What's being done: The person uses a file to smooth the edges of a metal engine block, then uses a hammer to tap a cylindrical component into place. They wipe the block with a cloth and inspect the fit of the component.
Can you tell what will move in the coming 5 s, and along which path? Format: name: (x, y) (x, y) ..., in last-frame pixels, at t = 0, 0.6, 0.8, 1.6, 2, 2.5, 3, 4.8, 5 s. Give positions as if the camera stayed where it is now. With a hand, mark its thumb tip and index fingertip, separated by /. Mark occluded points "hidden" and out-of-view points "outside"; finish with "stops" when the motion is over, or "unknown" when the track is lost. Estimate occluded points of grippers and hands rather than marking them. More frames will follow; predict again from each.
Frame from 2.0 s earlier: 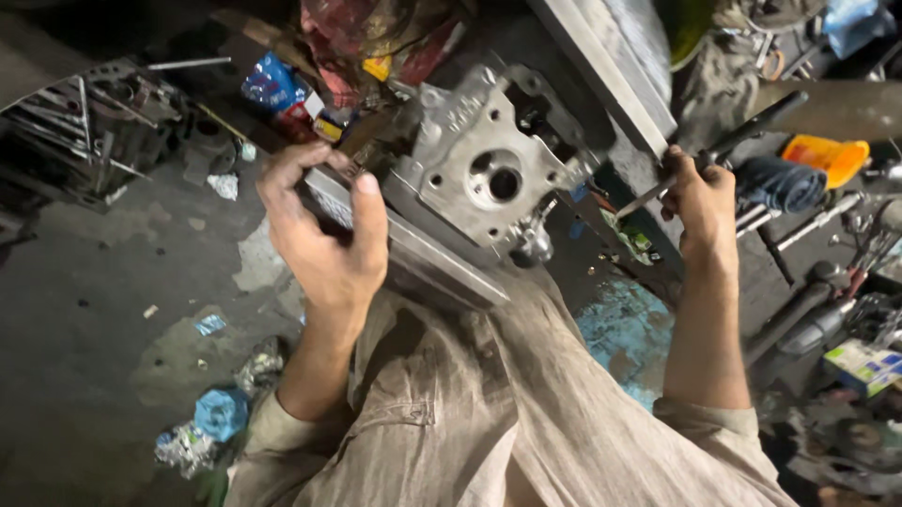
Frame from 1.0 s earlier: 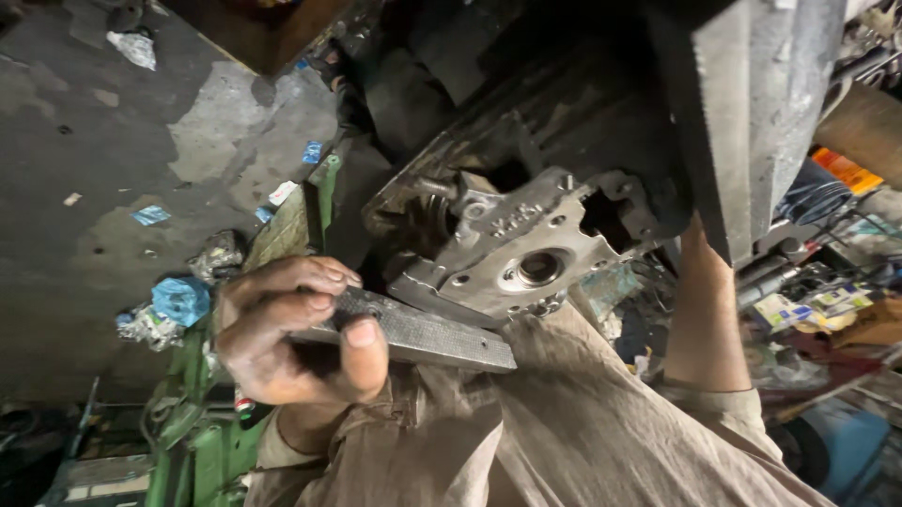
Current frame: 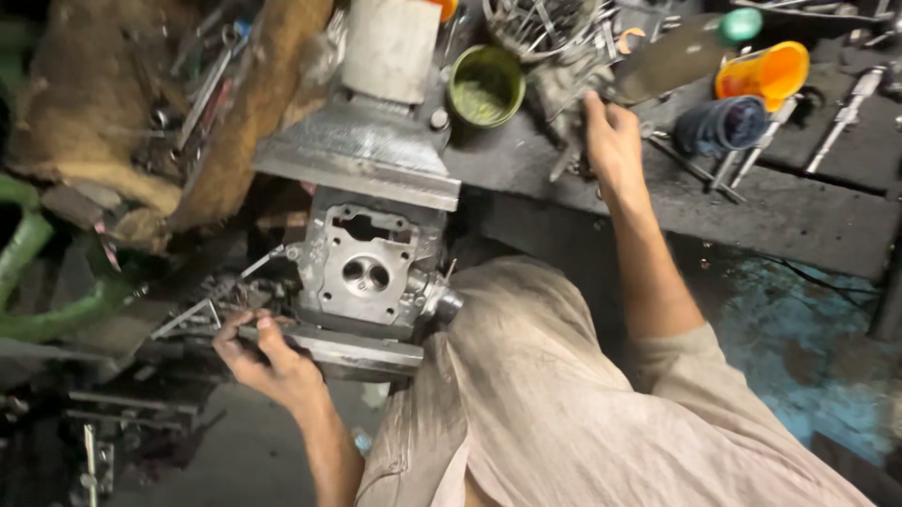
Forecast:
aluminium engine cylinder head: (369, 268) (369, 268) (369, 268) (363, 255) (369, 263) (549, 297) (622, 270) (659, 224) (657, 224)
steel sliding vise jaw: (345, 352) (345, 352) (345, 352) (345, 352) (333, 308) (332, 351) stops
steel vise handle rod: hidden hidden hidden hidden (287, 351) (408, 353) hidden hidden (423, 369)
left hand: (264, 319)/(252, 316) (260, 300)/(247, 294) (262, 311)/(240, 306) (481, 326)/(477, 317) (186, 300)/(217, 313) (440, 323)/(446, 301) (561, 265)/(536, 230) (625, 259)/(577, 233) (623, 259)/(572, 233)
right hand: (585, 92)/(579, 124) (559, 45)/(569, 29) (499, 189)/(486, 183) (439, 274)/(421, 233) (454, 255)/(429, 220) (638, 285)/(595, 244) (672, 193)/(640, 199) unknown

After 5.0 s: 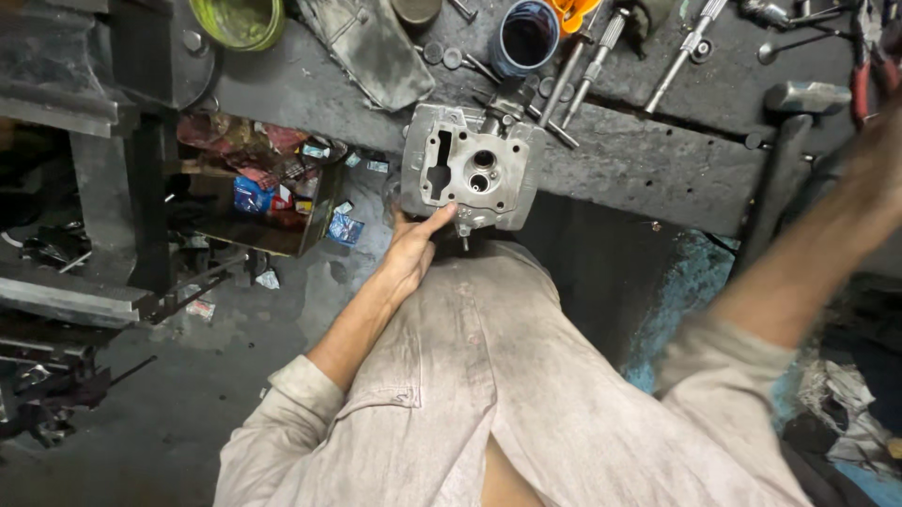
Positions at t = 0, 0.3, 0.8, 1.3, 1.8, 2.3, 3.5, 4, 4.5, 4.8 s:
aluminium engine cylinder head: (471, 169) (472, 166) (467, 162) (469, 162) (466, 155) (465, 116) (480, 96) stops
small steel engine valve: hidden (554, 156) (489, 168) (479, 176) hidden hidden hidden hidden hidden hidden
left hand: (453, 210)/(422, 182) (454, 198)/(457, 199) (454, 195)/(460, 192) (456, 190)/(462, 182) (455, 191)/(463, 183) (445, 186)/(430, 159) (479, 150)/(452, 66) (479, 143)/(450, 57) stops

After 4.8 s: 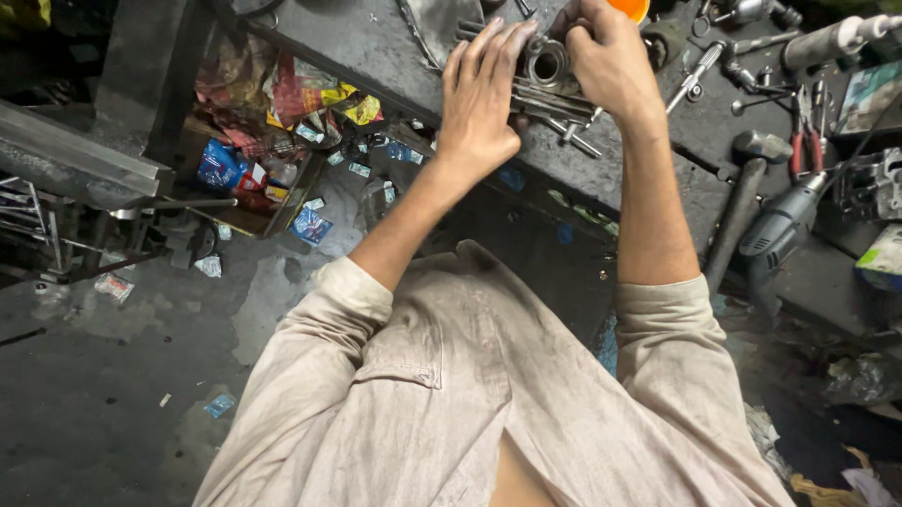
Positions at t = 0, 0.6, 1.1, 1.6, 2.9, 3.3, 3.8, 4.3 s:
aluminium engine cylinder head: (533, 70) (537, 72) (540, 93) (552, 95) (590, 89) (589, 134) (537, 155) (533, 152)
left hand: (513, 121)/(527, 27) (513, 131)/(528, 26) (519, 139)/(530, 49) (516, 126)/(562, 52) (602, 92)/(631, 42) (571, 144)/(607, 76) (498, 225)/(549, 155) (494, 206)/(543, 154)
right hand: (572, 22)/(561, 16) (581, 30)/(569, 21) (582, 55)/(569, 28) (599, 61)/(584, 33) (641, 47)/(631, 52) (637, 99)/(632, 103) (573, 181)/(574, 184) (589, 182)/(587, 180)

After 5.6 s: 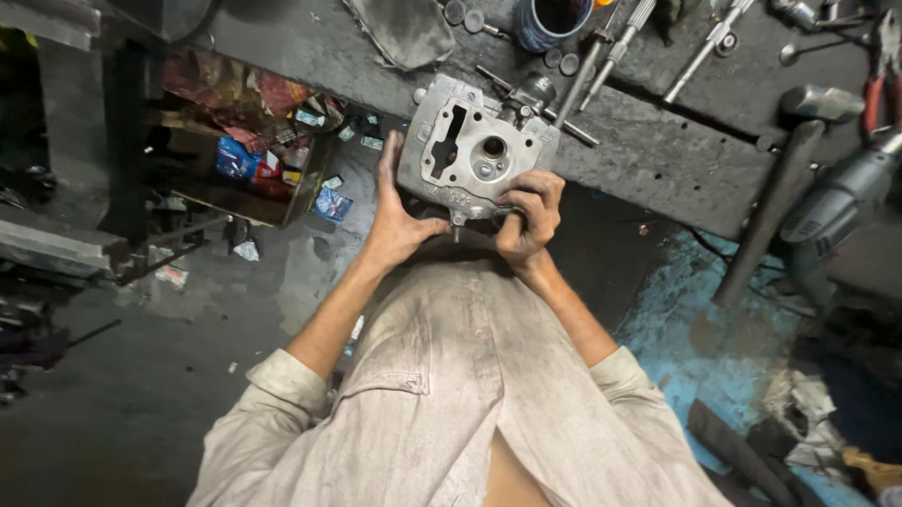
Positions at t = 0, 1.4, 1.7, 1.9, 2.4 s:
aluminium engine cylinder head: (476, 152) (462, 140) (466, 148) stops
left hand: (454, 225)/(389, 134) (445, 181)/(453, 179) (441, 181)/(447, 185) (442, 183)/(446, 177) (440, 185)/(438, 178)
right hand: (514, 211)/(507, 200) (488, 150)/(495, 107) unknown

